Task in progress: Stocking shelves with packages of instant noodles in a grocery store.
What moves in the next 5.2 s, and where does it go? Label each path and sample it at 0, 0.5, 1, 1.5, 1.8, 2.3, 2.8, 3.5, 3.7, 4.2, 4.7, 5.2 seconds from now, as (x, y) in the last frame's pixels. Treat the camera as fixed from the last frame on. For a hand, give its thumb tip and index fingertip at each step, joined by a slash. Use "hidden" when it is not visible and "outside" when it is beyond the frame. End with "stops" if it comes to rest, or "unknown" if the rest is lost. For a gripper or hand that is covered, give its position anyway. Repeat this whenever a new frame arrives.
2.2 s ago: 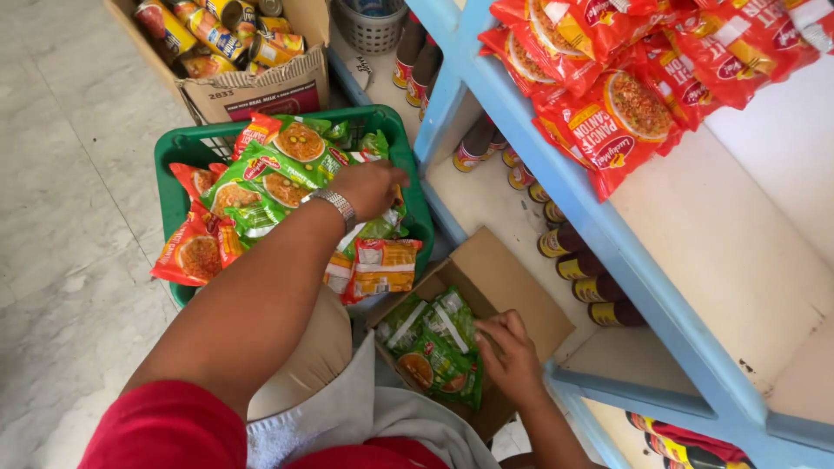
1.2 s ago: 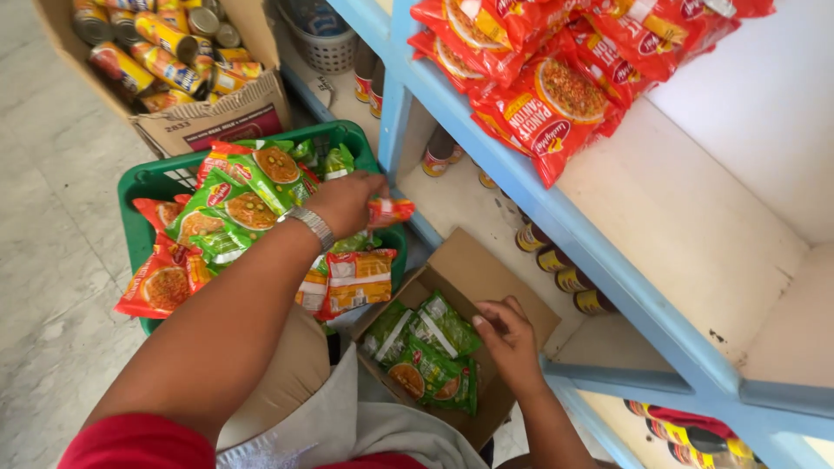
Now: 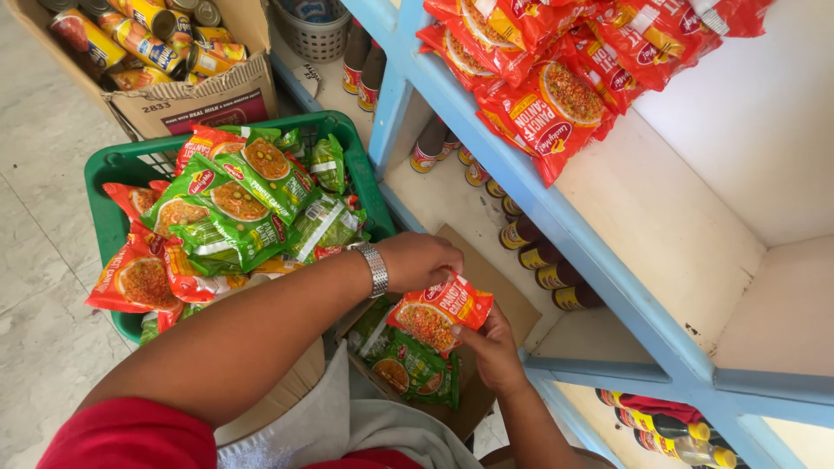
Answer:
red instant noodle packet: (439, 314) (450, 319) (445, 307) (454, 325) (442, 320) (479, 303) (496, 291) (478, 293) (477, 288) (510, 237) (576, 119) (552, 96)
left hand: (447, 281)/(454, 273) (459, 283)/(460, 278) (457, 285)/(457, 282) (462, 287)/(465, 283) (462, 283)/(462, 278) (462, 249)/(464, 240) (453, 277)/(466, 262) (447, 286)/(463, 278) (444, 286)/(467, 264) (447, 235)/(483, 204) (513, 133)/(532, 94) (500, 109)/(515, 70)
right hand: (457, 325)/(462, 295) (491, 316)/(490, 290) (498, 313)/(496, 304) (511, 302)/(509, 296) (446, 333)/(449, 305) (500, 309)/(483, 295) (506, 308)/(496, 289) (497, 312)/(504, 291) (498, 314)/(509, 296) (500, 299)/(523, 259) (568, 181)/(601, 144) (554, 150)/(595, 113)

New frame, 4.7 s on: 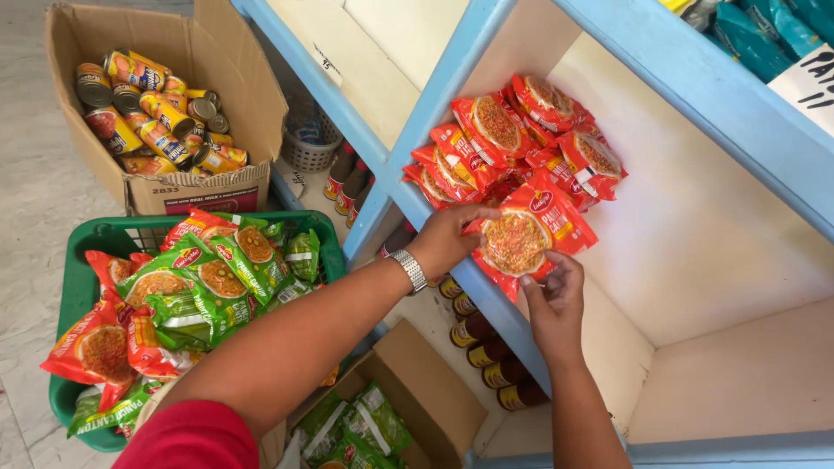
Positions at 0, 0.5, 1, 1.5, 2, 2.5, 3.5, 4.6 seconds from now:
red instant noodle packet: (528, 234) (511, 219) (508, 215) (525, 224) stops
red instant noodle packet: (347, 326) (347, 326) (347, 326) (347, 326) (334, 325) (329, 328) (482, 347) (502, 377)
left hand: (483, 240)/(497, 214) (473, 222)/(484, 197) (471, 215)/(479, 191) (399, 233)/(406, 224) (415, 240)/(424, 234) (404, 245)/(415, 242) (435, 347)/(448, 328) (420, 364)/(430, 354)
right hand: (523, 280)/(546, 255) (512, 257)/(540, 233) (510, 252)/(537, 225) (533, 251)/(560, 233) (299, 384)/(293, 354) (315, 374)/(325, 355) (479, 388)/(502, 359) (511, 375)/(499, 361)

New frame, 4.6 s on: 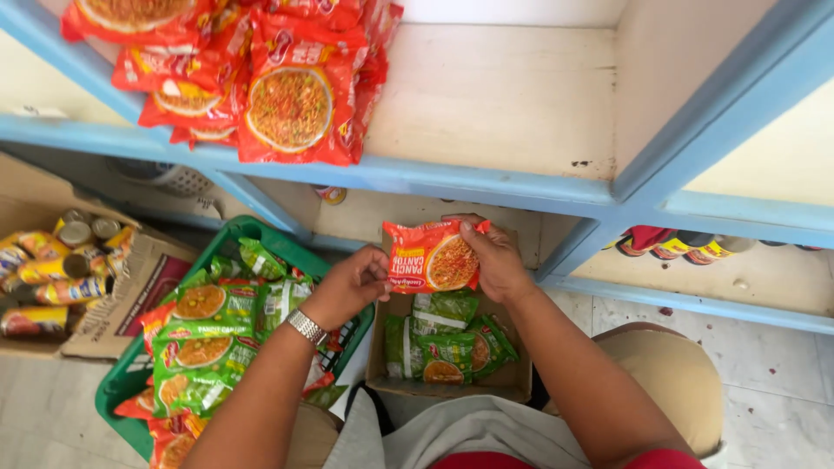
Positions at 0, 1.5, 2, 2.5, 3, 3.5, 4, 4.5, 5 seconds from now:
red instant noodle packet: (434, 257) (443, 289) (437, 311) (410, 285) (413, 280) (419, 255) (369, 267) (276, 287) (211, 297)
left hand: (389, 289)/(390, 273) (367, 281)/(381, 271) (399, 316)/(406, 271) (395, 292)/(398, 265) (397, 283)/(399, 257) (390, 278)/(385, 245) (360, 277)/(361, 229) (318, 271)/(323, 235) (308, 275)/(317, 249)
right hand: (467, 226)/(450, 223) (460, 256)/(463, 251) (426, 287)/(429, 284) (439, 275)/(439, 270) (444, 255)/(440, 244) (429, 269)/(427, 254) (410, 277)/(426, 228) (392, 290)/(430, 214) (394, 269)/(421, 203)

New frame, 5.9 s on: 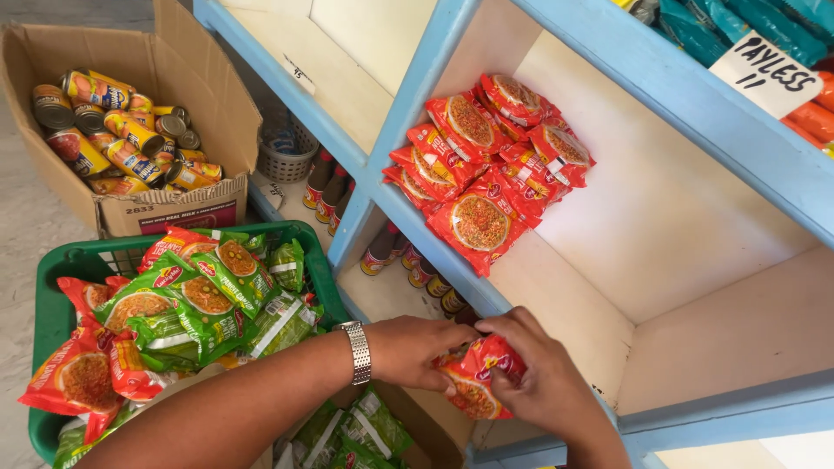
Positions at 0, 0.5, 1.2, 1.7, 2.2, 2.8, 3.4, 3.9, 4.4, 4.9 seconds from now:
red instant noodle packet: (480, 375) (489, 305) (495, 236) (497, 216) (501, 203) (510, 209) (495, 201) stops
red instant noodle packet: hidden hidden hidden hidden hidden (269, 393) (245, 361) (281, 361) (425, 363) (439, 368)
left hand: (447, 394)/(474, 340) (457, 322)/(463, 293) (471, 268)/(467, 213) (444, 267)/(442, 224) (439, 270)/(448, 245) (354, 305)/(362, 299) (299, 378)/(302, 375) (297, 347)/(295, 344) (396, 345)/(405, 346) (405, 334)/(425, 325)
right hand: (498, 377)/(480, 323) (479, 360)/(497, 344) (493, 281)/(493, 258) (480, 249)/(487, 218) (473, 233)/(471, 197) (465, 258)/(478, 224) (438, 400)/(437, 380) (466, 399)/(467, 380) (438, 370)/(420, 363) (444, 382)/(443, 362)

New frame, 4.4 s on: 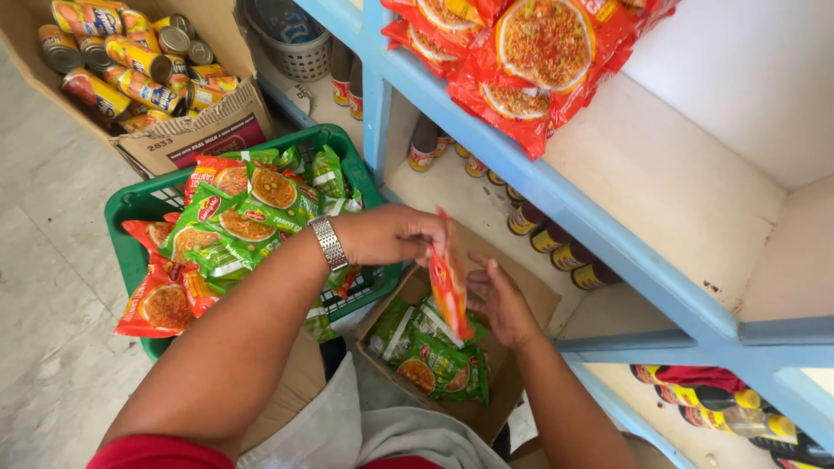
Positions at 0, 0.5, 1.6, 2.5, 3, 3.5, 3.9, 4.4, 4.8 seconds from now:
red instant noodle packet: (448, 280) (470, 282) (509, 266) (448, 335) (493, 306) (477, 292) (467, 282) (562, 233) (537, 250)
left hand: (426, 255)/(436, 255) (437, 242)/(460, 228) (467, 238)/(494, 218) (480, 312)/(501, 303) (473, 279)/(483, 271) (483, 263)/(488, 261) (471, 236)/(477, 232) (475, 220)/(503, 187) (495, 268)/(529, 216)
right hand: (486, 271)/(468, 264) (490, 287)/(490, 264) (539, 292)/(535, 275) (476, 321)/(472, 309) (535, 292)/(525, 291) (509, 306)/(509, 293) (483, 308)/(481, 292) (585, 277)/(579, 257) (610, 261)/(588, 248)

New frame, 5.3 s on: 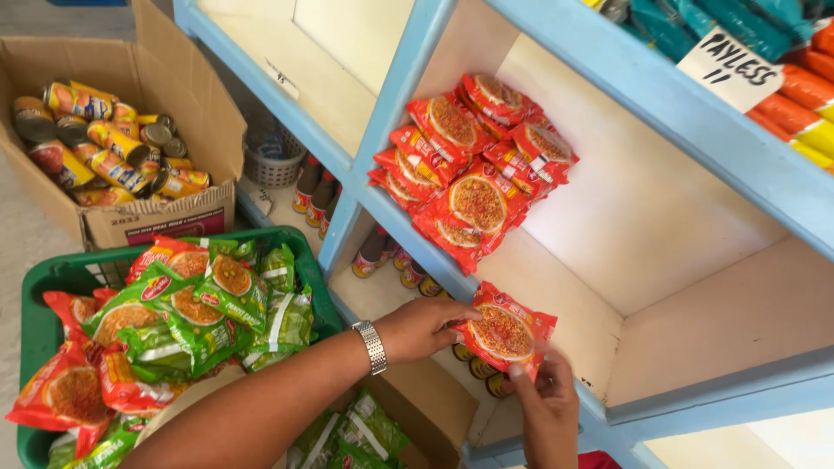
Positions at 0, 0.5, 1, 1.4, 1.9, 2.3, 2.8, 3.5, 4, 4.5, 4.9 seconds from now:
red instant noodle packet: (506, 331) (543, 263) (504, 197) (505, 193) (499, 182) (494, 182) (495, 192) (496, 202) stops
green instant noodle packet: (354, 457) (354, 457) (354, 457) (354, 457) (354, 457) (354, 457) (354, 457) (354, 457) outside (400, 403) (420, 401)
left hand: (457, 340)/(480, 315) (475, 271)/(506, 249) (458, 199)/(480, 177) (463, 192)/(481, 172) (452, 207)/(467, 179) (387, 250)/(392, 240) (351, 254)/(356, 251) (342, 340)/(355, 330) (359, 357)/(375, 348) (374, 384)/(392, 363) (411, 385)/(412, 377)
right hand: (528, 364)/(548, 343) (534, 317)/(555, 299) (512, 235)/(530, 221) (510, 229)/(527, 212) (489, 201)/(502, 164) (484, 200)/(499, 166) (489, 212)/(506, 179) (425, 441)/(423, 419) outside (411, 425)/(414, 422) (444, 412)/(449, 392)

